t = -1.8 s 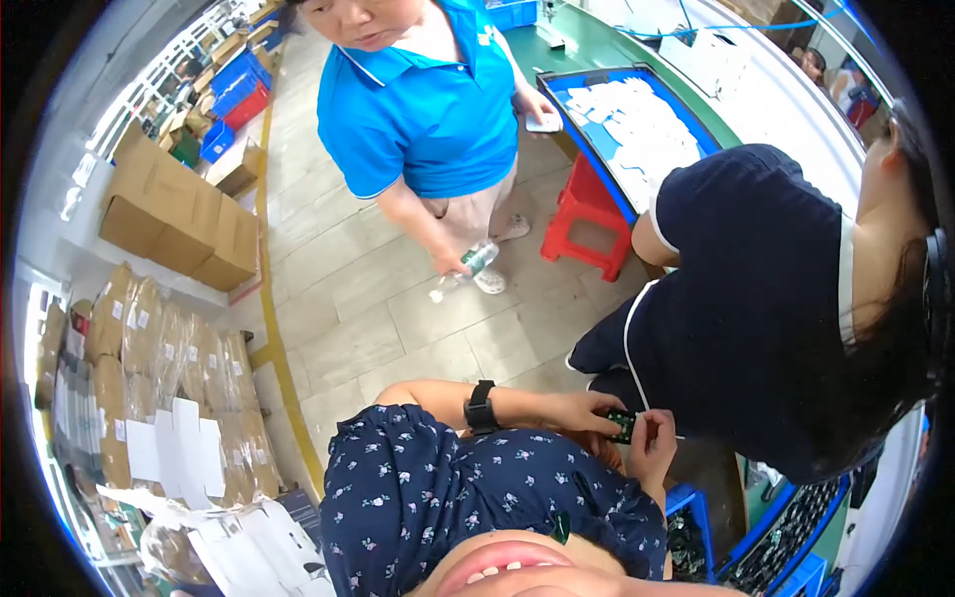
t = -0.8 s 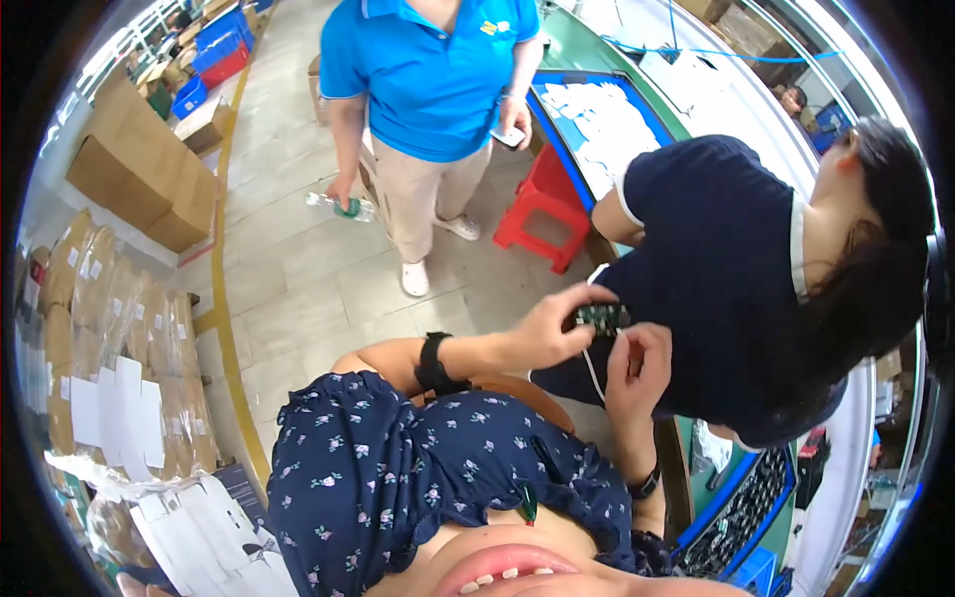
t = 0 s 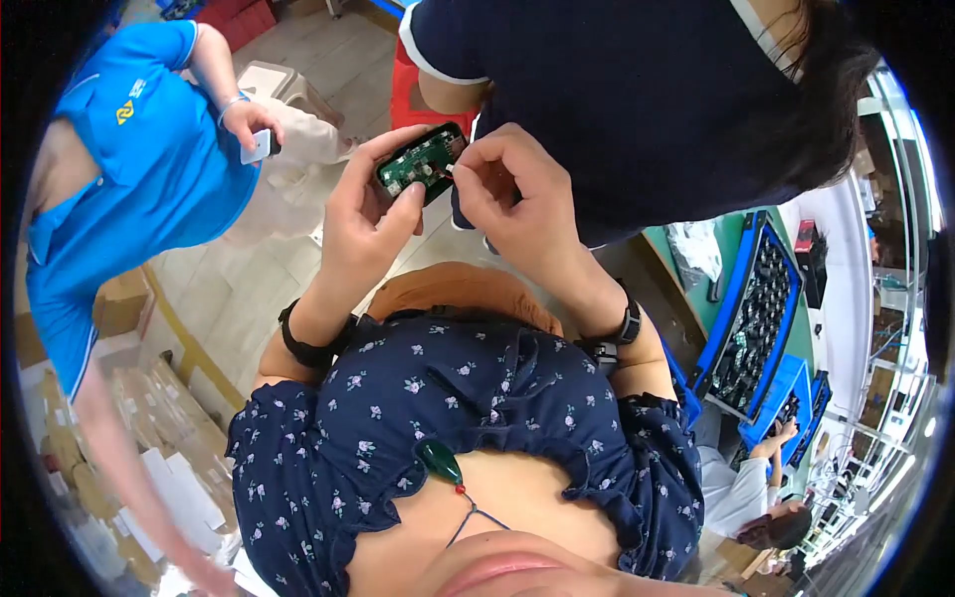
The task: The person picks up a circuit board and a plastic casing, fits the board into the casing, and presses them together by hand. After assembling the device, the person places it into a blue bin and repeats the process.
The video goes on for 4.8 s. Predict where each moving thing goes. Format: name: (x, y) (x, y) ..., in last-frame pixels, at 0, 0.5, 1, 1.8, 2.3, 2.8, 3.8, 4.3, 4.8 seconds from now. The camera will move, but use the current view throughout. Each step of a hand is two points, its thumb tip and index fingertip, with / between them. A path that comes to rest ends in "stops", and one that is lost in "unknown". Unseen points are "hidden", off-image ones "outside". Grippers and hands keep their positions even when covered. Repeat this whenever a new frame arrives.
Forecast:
black casing with fitted green circuit board: (422, 164) (428, 178) (419, 219) (559, 242) (551, 247) (487, 216) (499, 226) (500, 223) (494, 232)
left hand: (420, 194)/(421, 135) (428, 200)/(431, 144) (442, 241)/(460, 194) (554, 253)/(570, 229) (542, 257)/(555, 224) (477, 226)/(491, 179) (488, 244)/(511, 199) (504, 262)/(506, 204) (491, 254)/(499, 209)
right hand: (466, 173)/(473, 170) (455, 193)/(466, 185) (445, 237)/(454, 227) (577, 274)/(585, 268) (580, 250)/(586, 245) (530, 228)/(539, 219) (517, 239)/(528, 233) (518, 237)/(531, 231) (513, 244)/(518, 237)

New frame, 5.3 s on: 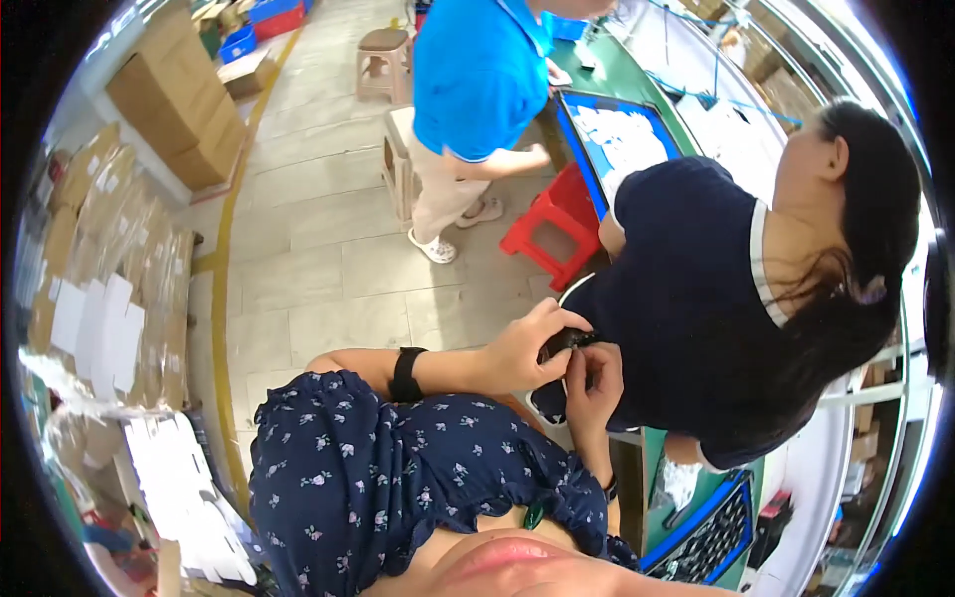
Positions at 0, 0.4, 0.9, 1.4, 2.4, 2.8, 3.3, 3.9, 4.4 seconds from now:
black casing with fitted green circuit board: (571, 340) (576, 339) (570, 356) (580, 332) (574, 334) (573, 335) (570, 329) (627, 492) (639, 593)
left hand: (566, 350)/(589, 326) (577, 351)/(595, 323) (572, 365)/(584, 339) (555, 304)/(575, 309) (561, 346)/(585, 311) (554, 354)/(583, 324) (546, 339)/(572, 314) (599, 479)/(629, 485) (622, 577)/(643, 580)
right hand: (578, 355)/(583, 353) (589, 353)/(592, 351) (573, 366)/(583, 362) (582, 351)/(593, 346) (579, 351)/(587, 344) (578, 349)/(592, 343) (567, 354)/(574, 348) (605, 481)/(614, 481) (619, 583)/(621, 584)

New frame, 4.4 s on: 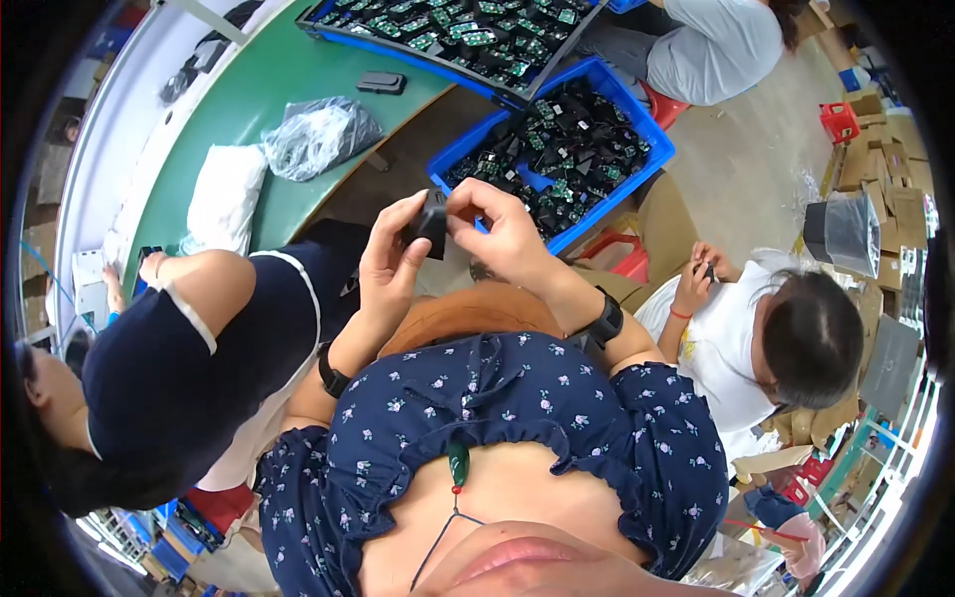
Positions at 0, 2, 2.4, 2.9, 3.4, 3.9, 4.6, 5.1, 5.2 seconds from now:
black casing with fitted green circuit board: (430, 222) (503, 26) stops
black plastic casing: hidden hidden hidden (473, 190) (450, 221) (499, 186) (525, 137) (526, 107) (562, 139)
green circuit board: hidden hidden hidden hidden hidden (564, 141) (551, 122) (554, 106) (589, 148)
left hand: (431, 243)/(422, 199) (415, 106)/(427, 98) (466, 191)/(475, 188) (479, 186)/(481, 189) (451, 218)/(456, 215) (508, 185)/(510, 185) (531, 135)/(538, 137) (536, 110)/(548, 111) (578, 133)/(586, 143)
right hand: (449, 228)/(451, 221) (553, 173)/(570, 186) (556, 153)/(578, 161) (524, 138)/(535, 129) (551, 122)/(551, 119) (555, 138)/(568, 141) (540, 119)/(562, 115) (552, 111)/(565, 112) (587, 150)/(595, 157)

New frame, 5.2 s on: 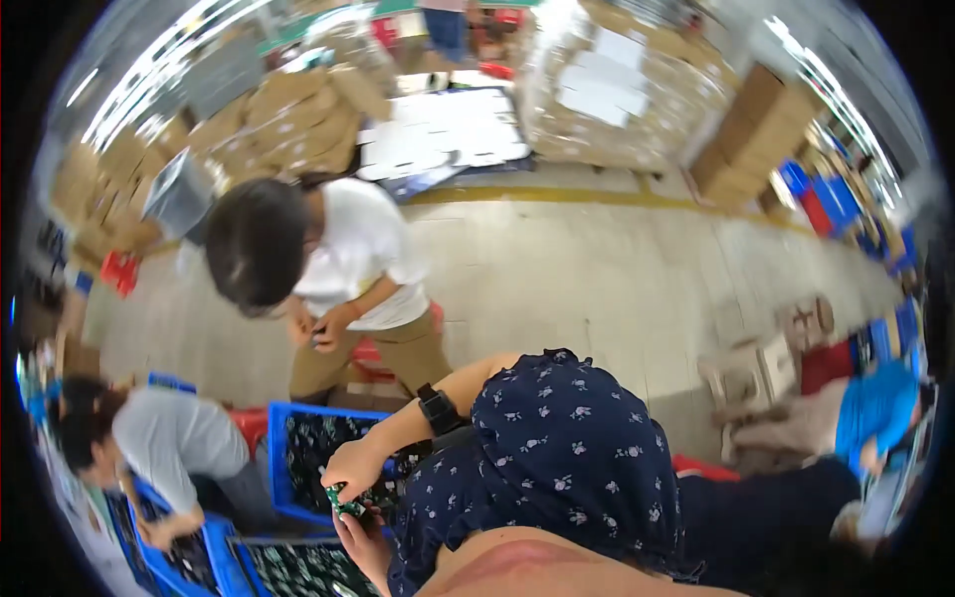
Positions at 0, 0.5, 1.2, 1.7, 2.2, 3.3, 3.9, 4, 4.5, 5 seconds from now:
black plastic casing: (358, 516) (347, 439) (312, 451) (326, 518) (352, 550) (348, 575) (353, 575) stops
green circuit board: (345, 500) (349, 418) (318, 443) (333, 509) (324, 538) (351, 545) (332, 554) (334, 562) (338, 570) (344, 573)
left hand: (345, 514)/(344, 499) (360, 443)/(350, 422) (330, 450)/(304, 435) (332, 520)/(315, 507) (343, 566)/(330, 549) (353, 572)/(338, 571) (356, 575)/(343, 575) (356, 574)/(344, 575) (362, 574)/(348, 572) (363, 571)/(347, 568)
right hand: (348, 503)/(345, 489) (354, 428)/(361, 411) (321, 428)/(322, 418) (318, 498)/(298, 495) (320, 526)/(312, 521) (338, 539)/(339, 536) (328, 546)/(329, 547) (328, 553)/(328, 553) (335, 561)/(332, 559) (339, 562)/(335, 559)

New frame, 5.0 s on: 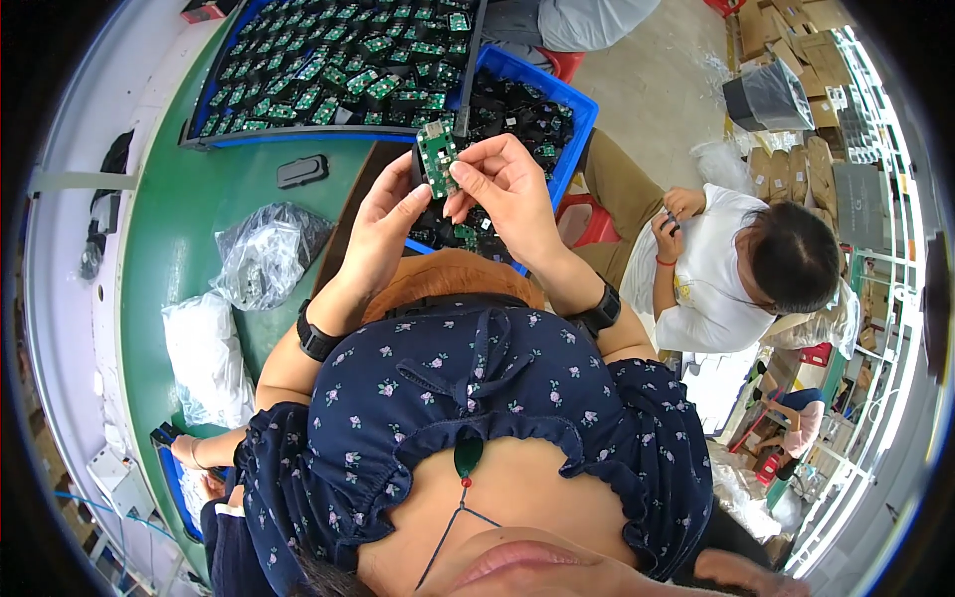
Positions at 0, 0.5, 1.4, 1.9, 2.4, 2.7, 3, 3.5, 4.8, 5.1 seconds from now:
black plastic casing: (421, 170) (427, 175) (418, 183) (435, 190) (419, 176) (415, 180) (414, 173) (415, 178) (407, 187) (415, 195)
green circuit board: (437, 158) (443, 162) (435, 178) (450, 197) (438, 175) (435, 178) (435, 169) (425, 175) (410, 179) (420, 190)
left hand: (425, 185)/(428, 152) (434, 196)/(436, 158) (431, 198)/(438, 171) (441, 203)/(439, 168) (441, 188)/(433, 144) (441, 195)/(427, 148) (449, 197)/(426, 143) (427, 193)/(430, 152) (409, 186)/(413, 152) (422, 196)/(428, 164)
right hand: (463, 165)/(465, 156) (470, 167)/(474, 159) (458, 201)/(452, 189) (458, 186)/(461, 173) (467, 169)/(465, 157) (458, 173)/(455, 161) (457, 171)/(460, 157) (448, 190)/(437, 169) (454, 179)/(456, 152) (452, 175)/(451, 160)

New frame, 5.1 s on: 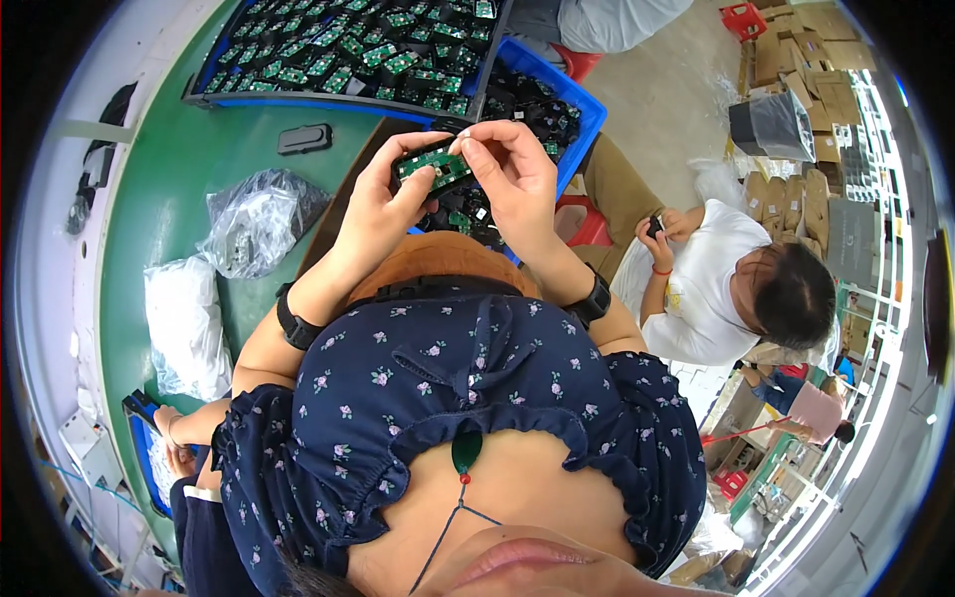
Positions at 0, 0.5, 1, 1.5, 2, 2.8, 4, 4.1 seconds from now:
black plastic casing: (427, 169) (425, 165) (421, 164) (420, 166) (423, 163) (411, 161) (403, 147) (402, 147)
left hand: (433, 171)/(443, 139) (430, 187)/(436, 140) (422, 180)/(428, 132) (425, 177)/(434, 122) (427, 180)/(437, 121) (422, 177)/(412, 123) (415, 177)/(394, 121) (414, 177)/(393, 122)
right hand: (469, 153)/(470, 137) (467, 140)/(466, 133) (456, 163)/(464, 160) (451, 172)/(461, 165) (456, 169)/(461, 161) (435, 168)/(440, 162) (433, 152)/(431, 142) (431, 152)/(430, 141)

